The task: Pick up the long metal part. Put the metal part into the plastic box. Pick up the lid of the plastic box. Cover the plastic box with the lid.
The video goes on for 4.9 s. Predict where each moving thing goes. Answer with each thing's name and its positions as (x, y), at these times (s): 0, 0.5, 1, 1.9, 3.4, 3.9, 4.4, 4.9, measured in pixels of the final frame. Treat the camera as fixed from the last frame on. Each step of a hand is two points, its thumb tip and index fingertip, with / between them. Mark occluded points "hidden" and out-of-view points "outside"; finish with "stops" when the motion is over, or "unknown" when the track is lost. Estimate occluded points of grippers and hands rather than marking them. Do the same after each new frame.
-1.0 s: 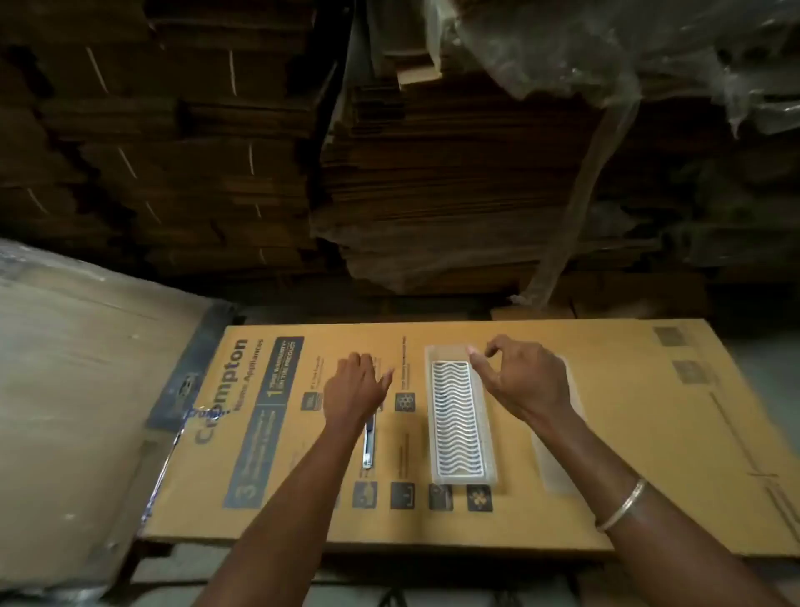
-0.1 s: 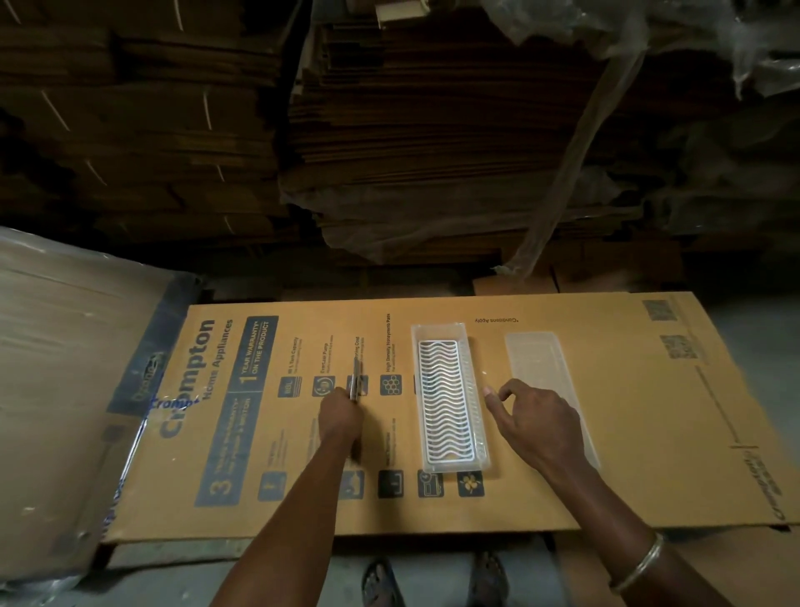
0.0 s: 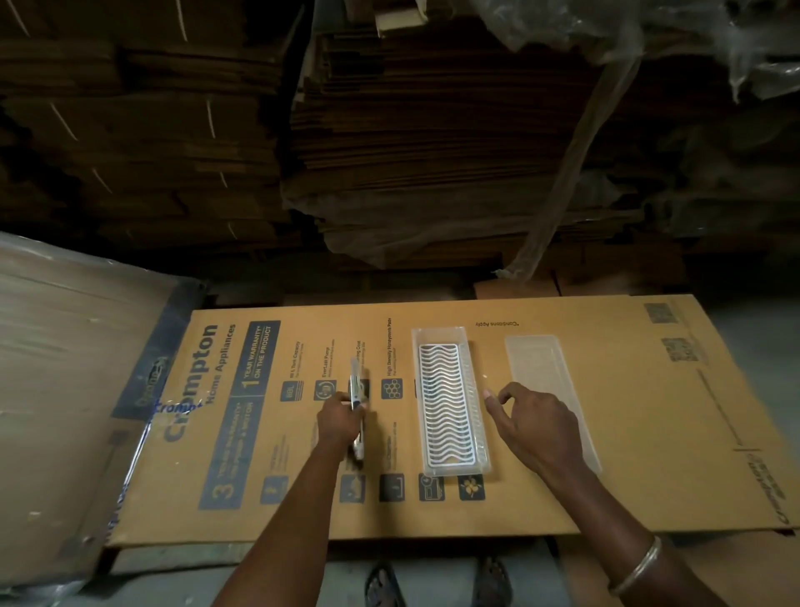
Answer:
long silver metal cutter: (356, 411) (375, 402) (394, 396) (450, 388) (447, 396) stops
translucent plastic lid: (551, 400) (551, 400) (551, 400) (551, 400) (550, 401) (541, 386) (459, 393) (451, 399)
left hand: (364, 409)/(355, 406) (375, 396)/(380, 389) (400, 412)/(384, 376) (453, 387)/(440, 368) (436, 387)/(439, 379) (423, 400)/(412, 393) (413, 410)/(417, 403) (437, 477)/(428, 447)
right hand: (487, 391)/(500, 399) (481, 389)/(492, 399) (490, 386)/(500, 397) (523, 398)/(531, 415) (523, 430)/(567, 400) (513, 413)/(558, 380) (431, 425)/(472, 376) (415, 431)/(460, 384)

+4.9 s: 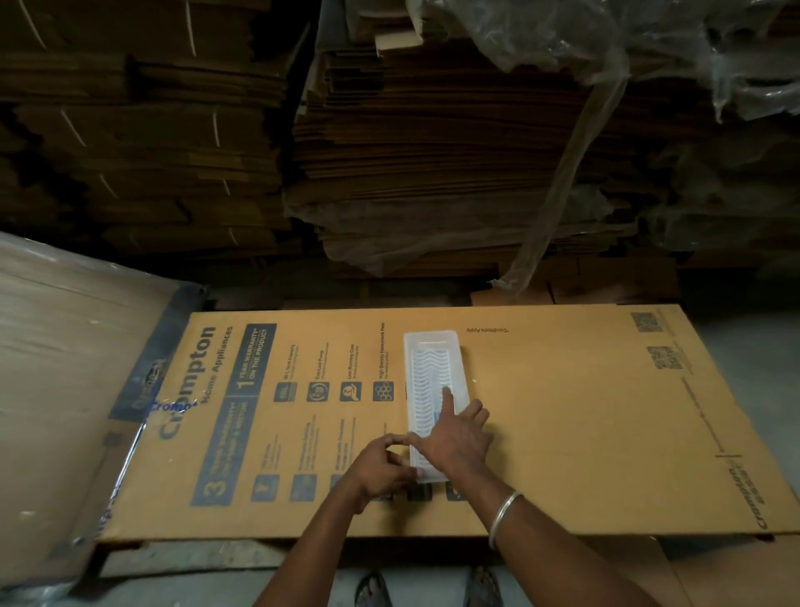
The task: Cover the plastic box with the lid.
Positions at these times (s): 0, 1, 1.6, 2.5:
left hand: (423, 479)/(415, 449) (403, 340)/(403, 352) (410, 337)/(405, 351) (402, 343)/(395, 358)
right hand: (403, 433)/(449, 388) (455, 416)/(471, 391) (452, 414)/(466, 388) (452, 397)/(477, 364)

